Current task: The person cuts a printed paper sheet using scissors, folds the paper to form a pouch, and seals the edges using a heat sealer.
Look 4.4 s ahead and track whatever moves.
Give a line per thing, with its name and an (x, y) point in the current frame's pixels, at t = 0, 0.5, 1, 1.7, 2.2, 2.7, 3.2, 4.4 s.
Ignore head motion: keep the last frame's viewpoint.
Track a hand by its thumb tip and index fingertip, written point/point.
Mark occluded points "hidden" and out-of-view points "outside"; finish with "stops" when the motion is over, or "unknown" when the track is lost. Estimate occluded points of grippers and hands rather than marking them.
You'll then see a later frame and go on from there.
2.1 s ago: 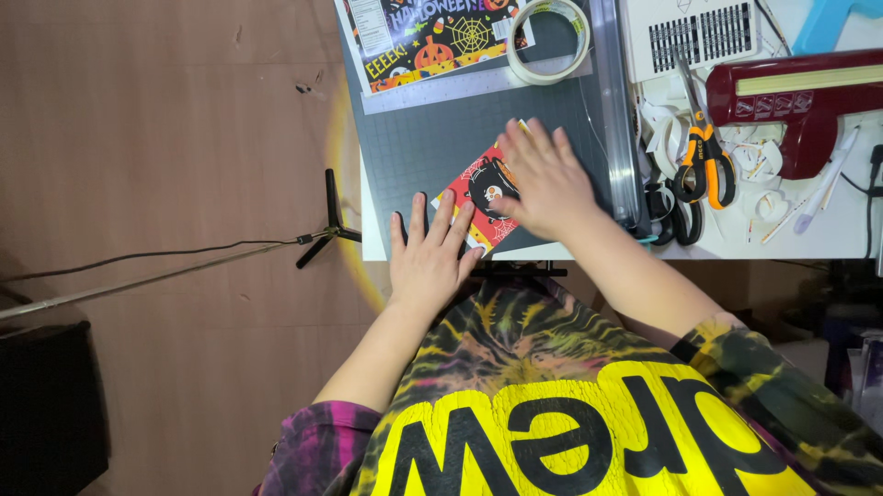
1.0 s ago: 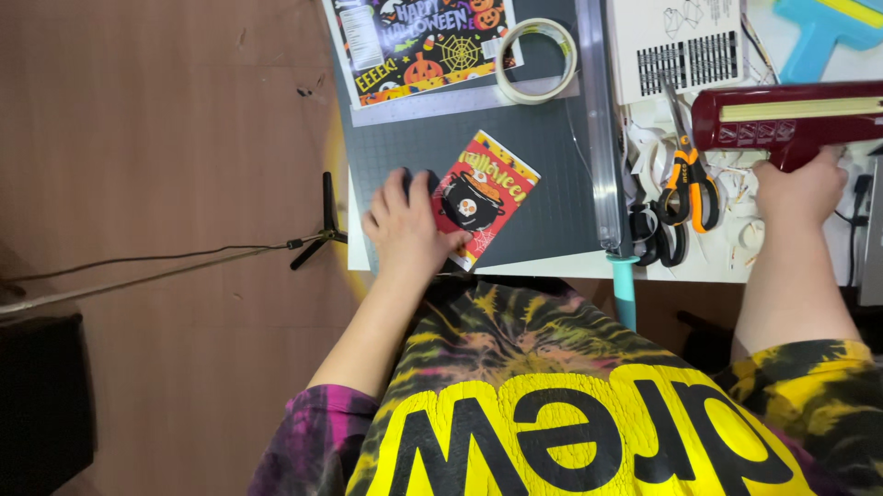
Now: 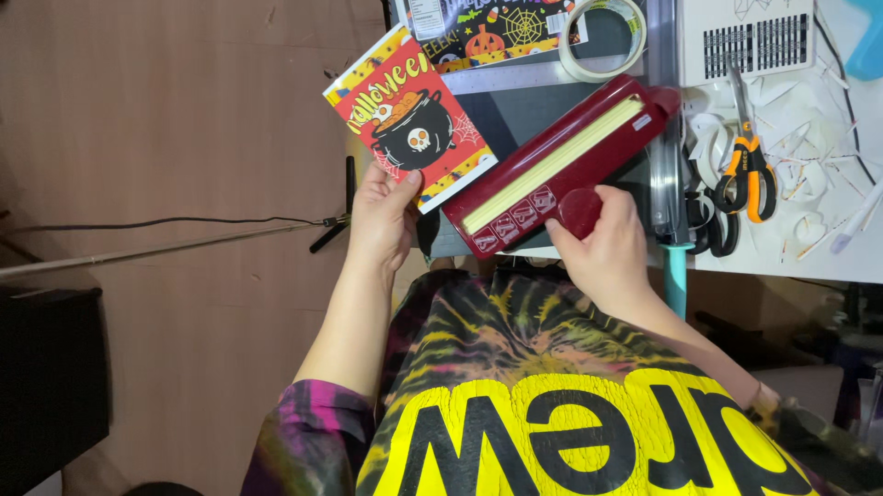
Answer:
red Halloween paper pouch: (410, 120) (463, 132) (512, 137) (509, 134) (510, 139) (511, 141) (490, 165) (472, 160)
maroon handheld sealer (paper crimper): (555, 171) (538, 181) (534, 192) (525, 187) (527, 191) (524, 194) (508, 212) (505, 229)
left hand: (419, 169)/(404, 150) (464, 176)/(450, 153) (484, 183)/(478, 165) (458, 181)/(458, 155) (472, 182)/(476, 174) (474, 182)/(473, 183) (453, 203)/(455, 202) (414, 199)/(443, 199)
right hand: (555, 227)/(601, 192) (527, 238)/(573, 207) (561, 181)/(580, 148) (549, 161)/(551, 150) (546, 165)/(548, 157) (569, 163)/(573, 145) (624, 193)/(619, 158) (656, 212)/(637, 183)

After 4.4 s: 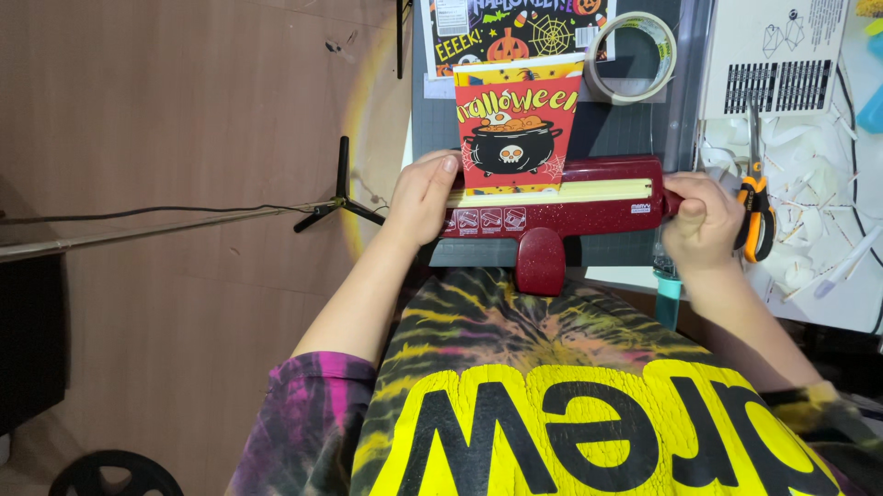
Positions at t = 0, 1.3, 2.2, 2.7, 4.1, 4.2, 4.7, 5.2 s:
red Halloween paper pouch: (516, 130) (536, 166) (532, 156) (535, 153) (491, 84) (489, 73) (577, 169) (579, 93)
maroon handheld sealer (paper crimper): (544, 201) (554, 218) (550, 216) (555, 215) (539, 192) (539, 192) (547, 190) (547, 190)
left hand: (453, 160)/(476, 170) (466, 172)/(480, 188) (465, 159)/(478, 184) (472, 157)/(483, 188) (462, 146)/(469, 138) (467, 153)/(471, 124) (514, 181)/(525, 154) (478, 121)/(473, 82)
right hand: (689, 208)/(666, 183) (674, 168)/(658, 223) (692, 194)/(669, 204) (675, 217)/(654, 194) (659, 189)/(653, 193) (661, 190)/(655, 189) (642, 192)/(655, 135) (600, 129)/(607, 107)

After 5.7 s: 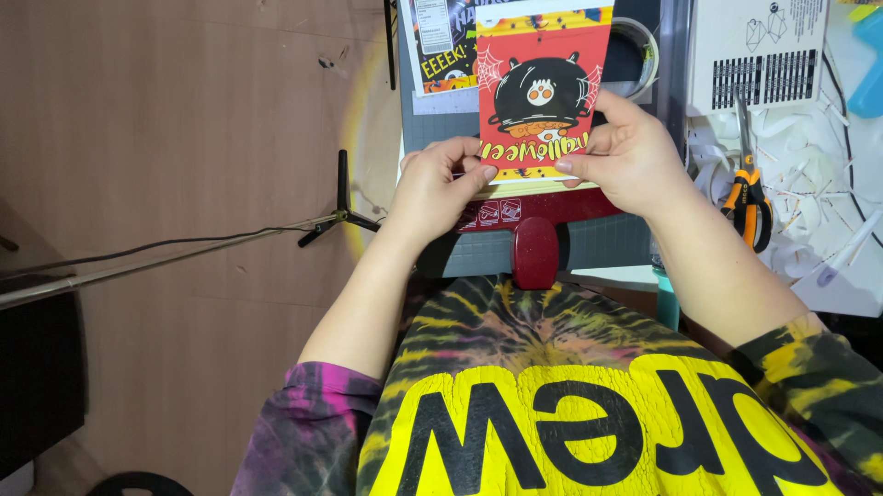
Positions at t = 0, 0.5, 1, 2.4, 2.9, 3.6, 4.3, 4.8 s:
red Halloween paper pouch: (541, 94) (533, 94) (536, 112) (545, 135) (543, 129) (543, 126) (519, 129) (519, 130)
left hand: (492, 167)/(490, 154) (489, 185)/(485, 171) (459, 162)/(466, 147) (490, 183)/(480, 178) (503, 174)/(484, 176) (497, 173)/(500, 164) (467, 186)/(464, 184) (452, 210)/(457, 173)
right hand: (557, 164)/(562, 98) (559, 180)/(568, 113) (558, 172)/(559, 124) (570, 177)/(572, 164) (577, 180)/(583, 158) (650, 198)/(644, 165) (640, 220)/(633, 194) (643, 216)/(637, 192)

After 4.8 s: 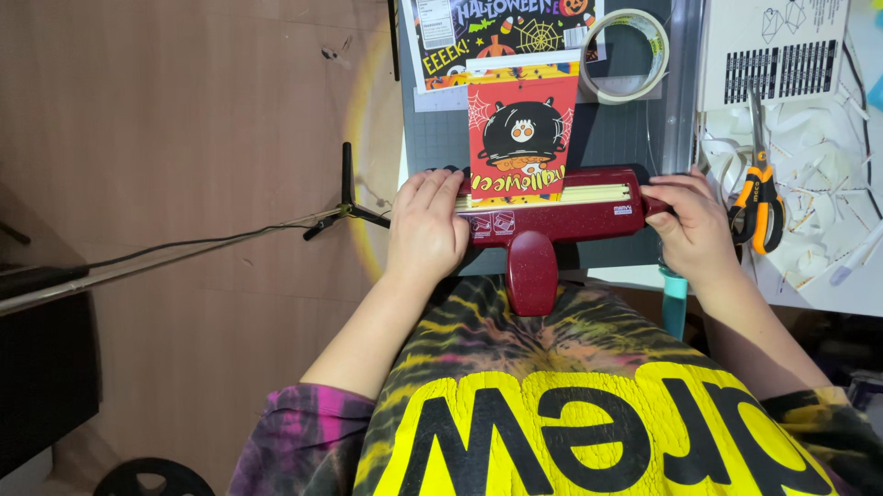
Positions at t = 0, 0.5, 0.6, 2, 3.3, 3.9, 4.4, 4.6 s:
red Halloween paper pouch: (521, 130) (526, 135) (529, 141) (538, 119) (543, 139) (546, 130) (543, 115) (543, 111)
maroon handheld sealer (paper crimper): (533, 215) (538, 220) (539, 221) (545, 193) (545, 206) (550, 204) (558, 184) (561, 175)
left hand: (454, 211)/(458, 173) (453, 218)/(465, 178) (454, 217)/(466, 177) (459, 189)/(476, 153) (465, 194)/(484, 161) (501, 190)/(494, 150) (507, 162)/(496, 148) (504, 156)/(494, 145)
right hand: (650, 217)/(643, 191) (684, 206)/(663, 207) (684, 199)/(662, 207) (690, 195)/(672, 192) (679, 180)/(667, 220) (672, 231)/(675, 199) (666, 185)/(664, 189) (669, 175)/(664, 173)

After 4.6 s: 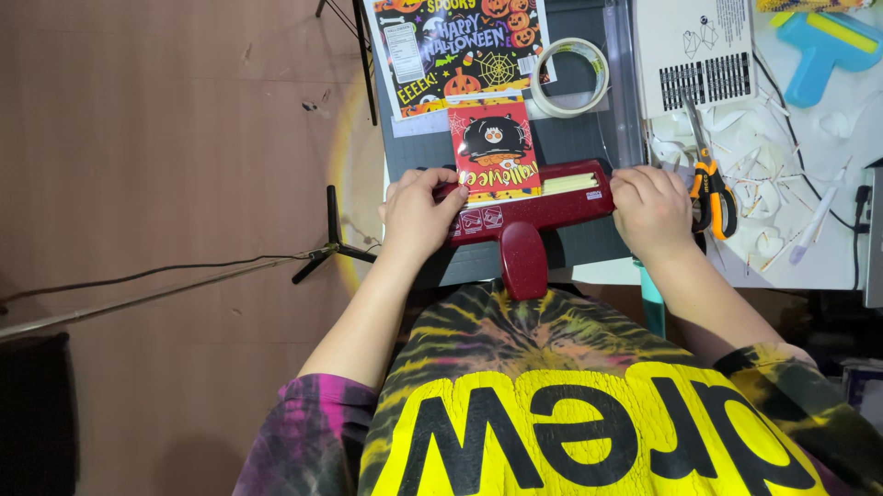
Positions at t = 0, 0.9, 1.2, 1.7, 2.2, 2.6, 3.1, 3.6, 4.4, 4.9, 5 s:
red Halloween paper pouch: (494, 146) (497, 144) (493, 141) (458, 160) (483, 204) (489, 186) (503, 185) (504, 173) (504, 154) (491, 154) (490, 154)
maroon handheld sealer (paper crimper): (519, 207) (619, 184) stops
black-handled pinking shears: (690, 232) (690, 232) (690, 232) (690, 232) (685, 236) (701, 239) (739, 229) (765, 198) (621, 247) (603, 246) (601, 247)
left hand: (465, 193)/(454, 182) (462, 152)/(439, 132) (468, 157)/(438, 119) (457, 203)/(448, 180) (500, 241)/(493, 211) (509, 225)/(512, 199) (529, 229)/(524, 202) (532, 218)/(524, 186) (540, 192)/(541, 170) (534, 186)/(536, 180) (532, 185)/(534, 181)

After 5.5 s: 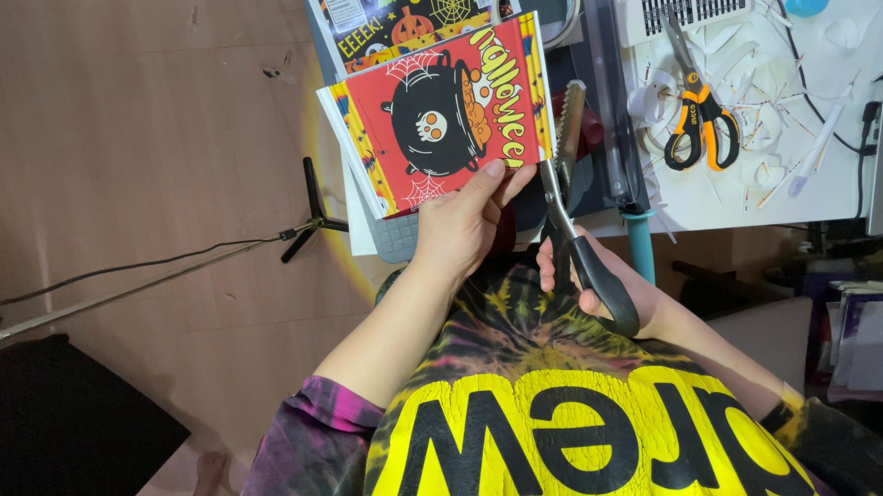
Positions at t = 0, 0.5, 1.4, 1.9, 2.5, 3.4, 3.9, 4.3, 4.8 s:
red Halloween paper pouch: (440, 116) (439, 120) (443, 120) (441, 119) (447, 119) (475, 146) stops
left hand: (491, 149)/(493, 149) (489, 153)/(492, 161) (496, 153)/(501, 173) (497, 152)/(502, 179) (501, 159)/(512, 154) (525, 172)/(518, 211) (530, 177)/(526, 211) (528, 175)/(526, 204) (528, 179)/(529, 194)
right hand: (579, 305)/(540, 252) (569, 302)/(541, 257) (548, 304)/(540, 267) (538, 300)/(541, 267) (538, 295)/(547, 275) (571, 285)/(545, 254) (562, 295)/(547, 258) (555, 296)/(549, 260) (551, 287)/(551, 261)

